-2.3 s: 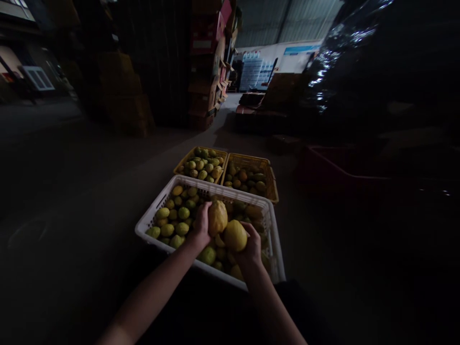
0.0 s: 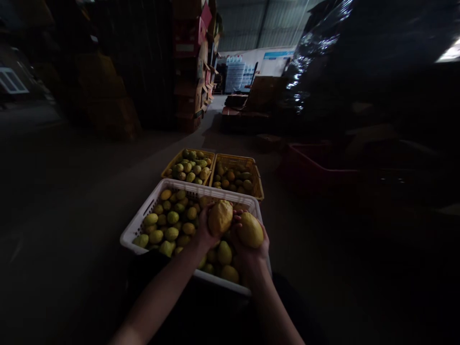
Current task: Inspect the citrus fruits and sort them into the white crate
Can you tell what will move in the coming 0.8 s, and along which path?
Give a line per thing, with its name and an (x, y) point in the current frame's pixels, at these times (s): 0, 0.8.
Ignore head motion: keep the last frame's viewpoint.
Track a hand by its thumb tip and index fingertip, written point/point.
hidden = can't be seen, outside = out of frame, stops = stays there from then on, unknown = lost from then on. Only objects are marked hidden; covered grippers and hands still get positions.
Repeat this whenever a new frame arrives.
wrinkled yellow lemon: (221, 217) (209, 219)
smooth yellow lemon: (250, 230) (235, 228)
left hand: (215, 204)/(229, 202) (203, 205)/(214, 202)
right hand: (253, 219)/(245, 211) (239, 218)/(231, 211)

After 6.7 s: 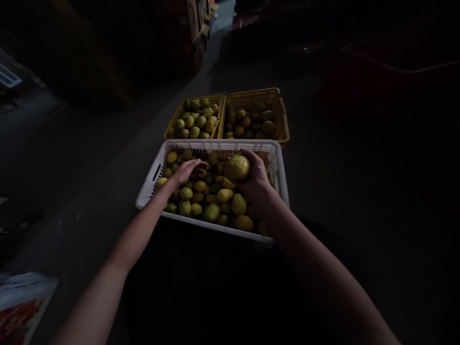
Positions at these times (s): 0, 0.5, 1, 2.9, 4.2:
large yellow-green lemon: hidden (244, 172) (269, 167) (233, 152) (216, 167)
round yellow lemon: hidden hidden hidden (198, 159) (182, 174)
left hand: (202, 160)/(209, 167) (201, 192)/(200, 188) (200, 193)/(203, 183) (193, 150)/(203, 148) (174, 156)/(184, 156)

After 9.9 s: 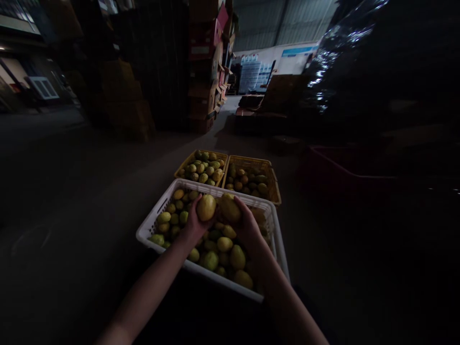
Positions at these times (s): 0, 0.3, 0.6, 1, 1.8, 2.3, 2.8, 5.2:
large yellow-green lemon: (229, 209) (234, 211) (233, 208) (233, 212) (239, 210) (237, 206) (233, 214) hidden
right hand: (227, 216)/(236, 200) (235, 200)/(234, 198) (232, 210)/(240, 200) (236, 199)/(232, 200) (241, 200)/(233, 198) (241, 199)/(236, 198) (235, 203)/(233, 202) unknown

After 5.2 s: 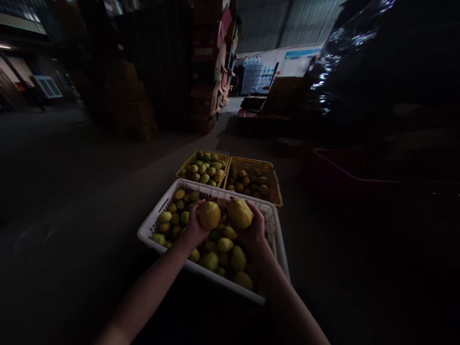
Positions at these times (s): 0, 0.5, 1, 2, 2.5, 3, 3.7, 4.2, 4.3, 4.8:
large yellow-green lemon: hidden (243, 204) (258, 211) (258, 213) (254, 212) (248, 211) (252, 218) (249, 213) (246, 208) (247, 206)
round yellow lemon: hidden (218, 207) (219, 205) (230, 206) (226, 207) (219, 204) (219, 210) (215, 206) (212, 201) (212, 199)

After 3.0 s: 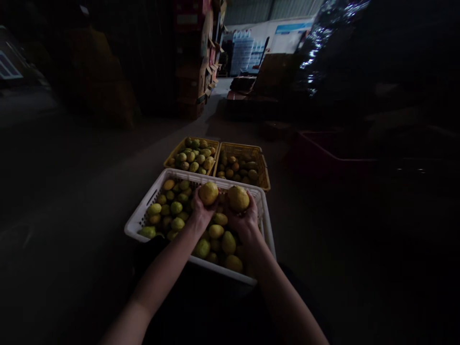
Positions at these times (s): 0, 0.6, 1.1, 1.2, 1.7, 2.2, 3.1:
round yellow lemon: (208, 194) (207, 200) (203, 196) (201, 191) (200, 189) (202, 193) (207, 188)
left hand: (201, 186)/(207, 183) (207, 186)/(212, 187) (198, 186)/(207, 180) (196, 186)/(205, 178) (192, 181)/(202, 177) (195, 183)/(201, 176) (197, 183)/(206, 177)
right hand: (244, 191)/(241, 189) (241, 189)/(238, 191) (240, 189)/(232, 184) (240, 189)/(230, 183) (245, 188)/(236, 183) (250, 189)/(241, 181) (243, 190)/(233, 183)

